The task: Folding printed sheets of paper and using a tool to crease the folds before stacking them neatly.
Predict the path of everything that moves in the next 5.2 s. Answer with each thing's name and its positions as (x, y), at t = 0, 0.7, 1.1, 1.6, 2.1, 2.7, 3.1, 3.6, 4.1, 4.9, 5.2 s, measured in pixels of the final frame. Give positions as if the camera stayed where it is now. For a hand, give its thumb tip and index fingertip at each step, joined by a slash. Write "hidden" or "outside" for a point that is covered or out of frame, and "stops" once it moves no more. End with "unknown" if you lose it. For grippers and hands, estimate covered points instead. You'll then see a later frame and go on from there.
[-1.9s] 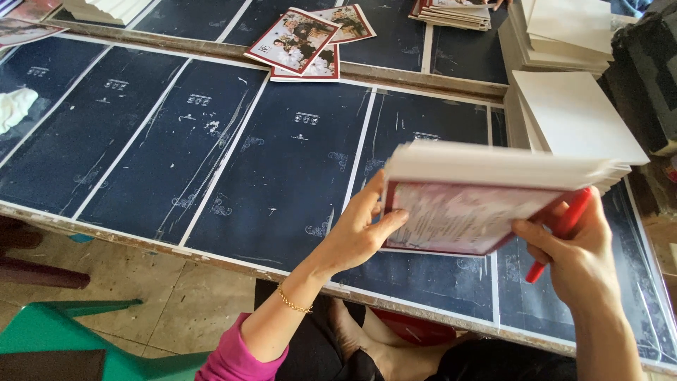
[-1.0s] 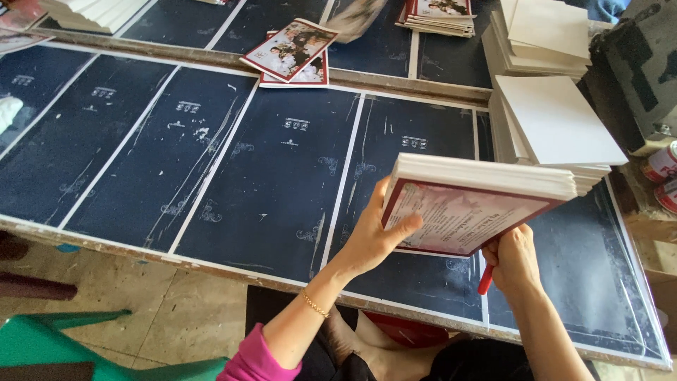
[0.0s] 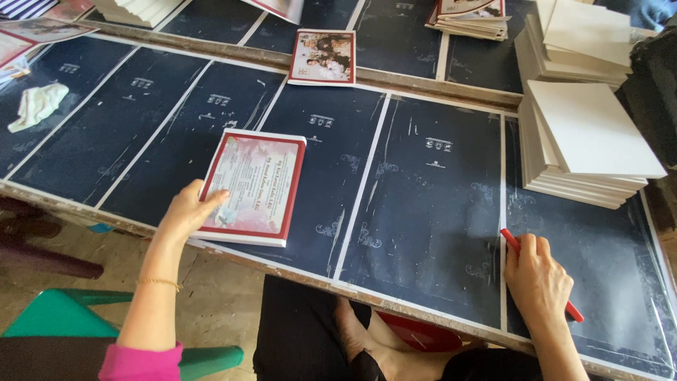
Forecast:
red creasing tool: (541, 275) (541, 277) (521, 259) (542, 271) (460, 295) (421, 307) (498, 314) (644, 362) (672, 152) (522, 255) (518, 297)
red-bordered printed cover sheet: (323, 56) (323, 56) (349, 32) (433, 182) (410, 262) (446, 238) (466, 247) (503, 241) (501, 242) (513, 254) (513, 254)
white block of pages: (594, 129) (594, 129) (594, 129) (594, 129) (594, 129) (594, 129) (594, 129) (594, 129) (589, 125) (452, 190) (438, 228)
left hand: (227, 193)/(218, 196) (308, 99)/(306, 87) (298, 85)/(291, 71) (442, 253)/(450, 256) (353, 316)/(369, 315) (391, 290)/(399, 275) (400, 289)/(405, 264) (374, 263)/(378, 238) (371, 271)/(380, 246) (390, 233)/(392, 206) (381, 263)/(387, 232)
right hand: (512, 245)/(524, 253) (505, 250)/(519, 251) (508, 251)/(516, 250) (517, 247)/(520, 241) (434, 283)/(413, 273) (410, 301)/(422, 314) (466, 326)/(476, 304) (615, 333)/(612, 339) (620, 150)/(675, 158) (489, 259)/(509, 245) (474, 290)/(487, 284)

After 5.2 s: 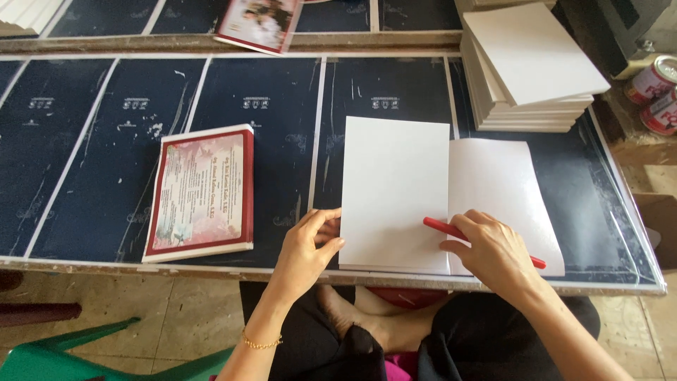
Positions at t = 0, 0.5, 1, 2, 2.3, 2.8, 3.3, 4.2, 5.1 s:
red creasing tool: (483, 242) (482, 246) (483, 246) (455, 237) (456, 236) (451, 241) (365, 152) (513, 217) (500, 223)
red-bordered printed cover sheet: (460, 206) (438, 209) (432, 209) (392, 180) (397, 184) (398, 186) stops
white block of pages: (396, 193) (391, 206) (390, 209) (360, 172) hidden hidden hidden hidden hidden
left hand: (344, 243)/(344, 211) (345, 249)/(340, 204) (346, 251)/(354, 220) (355, 216)/(358, 187) (366, 235)/(363, 206) (368, 239)/(365, 211) (368, 239)/(365, 212) (318, 153)/(328, 140) (257, 76)/(267, 80)
right hand: (442, 246)/(454, 236) (441, 250)/(451, 234) (448, 245)/(441, 228) (410, 239)/(407, 209) (407, 238)/(408, 211) (428, 238)/(401, 233) (347, 146)/(340, 141) (493, 202)/(484, 190) (457, 215)/(474, 179)

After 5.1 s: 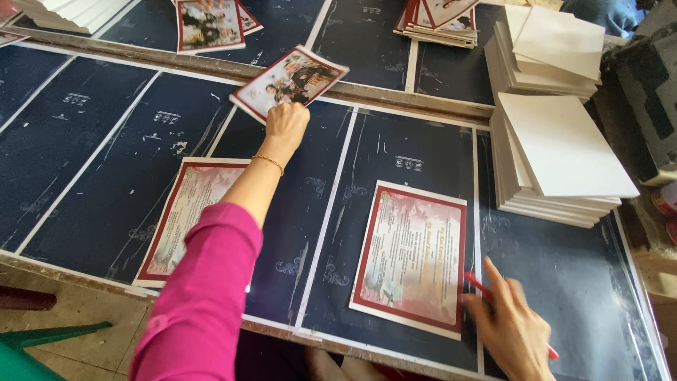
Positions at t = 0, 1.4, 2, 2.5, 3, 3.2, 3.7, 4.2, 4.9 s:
red creasing tool: (511, 315) (590, 377) (635, 169) (632, 178) (562, 283) (467, 323) (465, 324) (465, 321) outside
red-bordered printed cover sheet: (289, 86) (421, 299) (432, 308) (422, 321) (422, 321) (422, 321) (422, 321) (411, 304) (420, 315)
white block of pages: (566, 145) (566, 145) (560, 146) (560, 147) (461, 210) (395, 265) (377, 270) (369, 280) (363, 296)
left hand: (288, 113)/(296, 118) (310, 315)/(321, 293) (304, 320)/(317, 301) (320, 303)/(325, 290) (355, 291)/(358, 254) (333, 290)/(332, 258) (325, 291)/(324, 260) (333, 317)/(334, 262) (326, 331)/(330, 274)
right hand: (466, 296)/(488, 261) (557, 339)/(562, 358) (584, 172)/(639, 174) (597, 178)/(632, 174) (508, 271)/(534, 264) (437, 321)/(456, 316) (423, 318)/(435, 303) (426, 315)/(429, 295) outside

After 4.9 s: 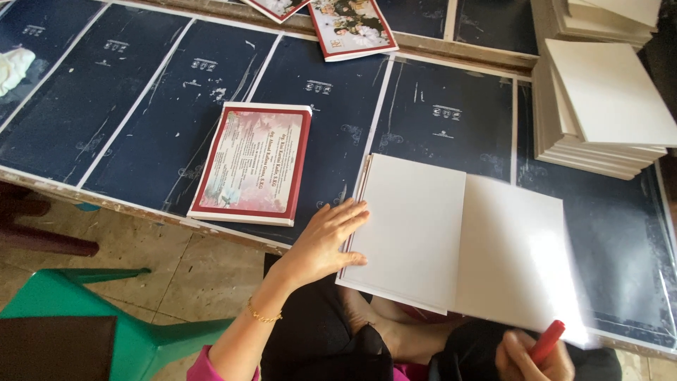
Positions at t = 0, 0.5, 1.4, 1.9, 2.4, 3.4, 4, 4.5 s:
red creasing tool: (542, 349) (467, 270) (467, 254) (390, 164) (446, 295) (528, 234) (535, 235) (545, 221)
red-bordered printed cover sheet: (462, 243) (422, 198) (424, 209) (423, 211) (425, 208) (422, 227) stops
white block of pages: (404, 231) (377, 175) hidden hidden hidden hidden hidden hidden
red-bordered printed cover sheet: (351, 21) (351, 21) (351, 21) (351, 21) (351, 21) (351, 21) outside (378, 34)
left hand: (365, 264)/(369, 213) (369, 209)/(375, 178) (380, 251)/(384, 209) (381, 251)/(383, 211) (376, 231)/(382, 209) (288, 27)/(289, 24) (291, 30)/(293, 27) (325, 53)/(323, 52)
right hand: (507, 333)/(518, 360) (422, 264)/(426, 234) (442, 238)/(420, 228) (372, 155)/(359, 148) (433, 293)/(404, 275) (539, 241)/(530, 225) (543, 240)/(534, 226) (552, 219)/(549, 204)

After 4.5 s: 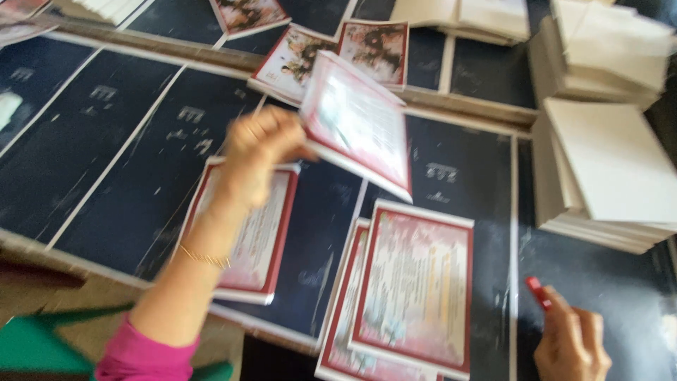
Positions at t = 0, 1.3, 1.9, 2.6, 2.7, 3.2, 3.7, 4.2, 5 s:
red creasing tool: (548, 307) outside outside (495, 340) (479, 333) (489, 357) (490, 357) outside (451, 369)
red-bordered printed cover sheet: (358, 125) (455, 312) (451, 308) (484, 328) (484, 328) (484, 328) (450, 316) (447, 334) (399, 299)
white block of pages: (611, 159) (611, 159) (610, 160) (432, 269) (416, 278) (400, 291) (390, 300) (387, 314) (362, 263)
left hand: (304, 131)/(302, 129) (334, 338)/(320, 355) (323, 331)/(315, 339) (350, 315)/(356, 287) (341, 324)/(345, 281) (338, 326)/(342, 289) (338, 329)/(351, 289) (328, 344)/(344, 304) (347, 333)/(358, 292)
right hand: (556, 305)/(551, 288) outside (639, 189)/outside (471, 339)/(488, 345) (457, 345)/(468, 328) (445, 350)/(460, 332) (447, 347)/(450, 317) outside (397, 359)/(405, 324)

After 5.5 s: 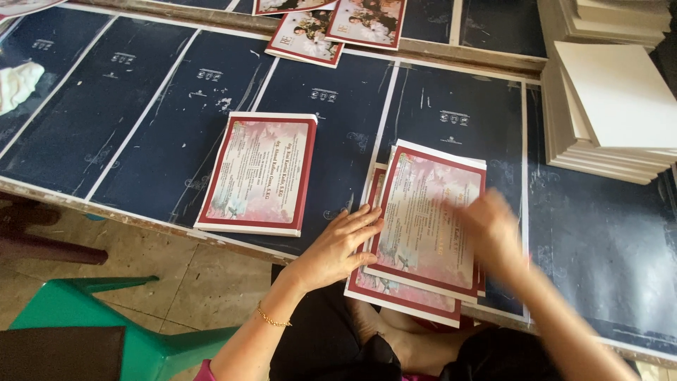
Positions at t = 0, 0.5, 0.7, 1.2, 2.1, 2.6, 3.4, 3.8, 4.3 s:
red creasing tool: (481, 228) (392, 171) (481, 173) (523, 282) (546, 225) (491, 225) (513, 206) (529, 224) (541, 219)
red-bordered printed cover sheet: (397, 288) (397, 288) (397, 288) (397, 288) (466, 173) (397, 168) (267, 172) stops
red-bordered printed cover sheet: (428, 235) (428, 235) (428, 235) (428, 235) (476, 165) (401, 165) (272, 174) stops
red-bordered printed cover sheet: (429, 220) (430, 220) (429, 222) (428, 224) (486, 160) (401, 161) (276, 176) stops
red-bordered printed cover sheet: (308, 35) (308, 35) (308, 35) (308, 35) (308, 35) (308, 35) (308, 35) (319, 29) (404, 217)
left hand: (379, 260)/(385, 229) (380, 260)/(386, 226) (379, 260)/(385, 227) (370, 231)/(372, 197) (371, 203)/(379, 177) (343, 210)/(346, 186) (285, 69)/(286, 55) (288, 52)/(276, 24) (437, 273)/(457, 275)
right hand: (463, 215)/(448, 204) (372, 165)/(360, 154) (458, 159)/(451, 149) (524, 233)/(488, 238) (521, 212)/(546, 214) (462, 218)/(462, 208) (503, 210)/(513, 202) (503, 211)/(514, 210) (534, 213)/(542, 212)

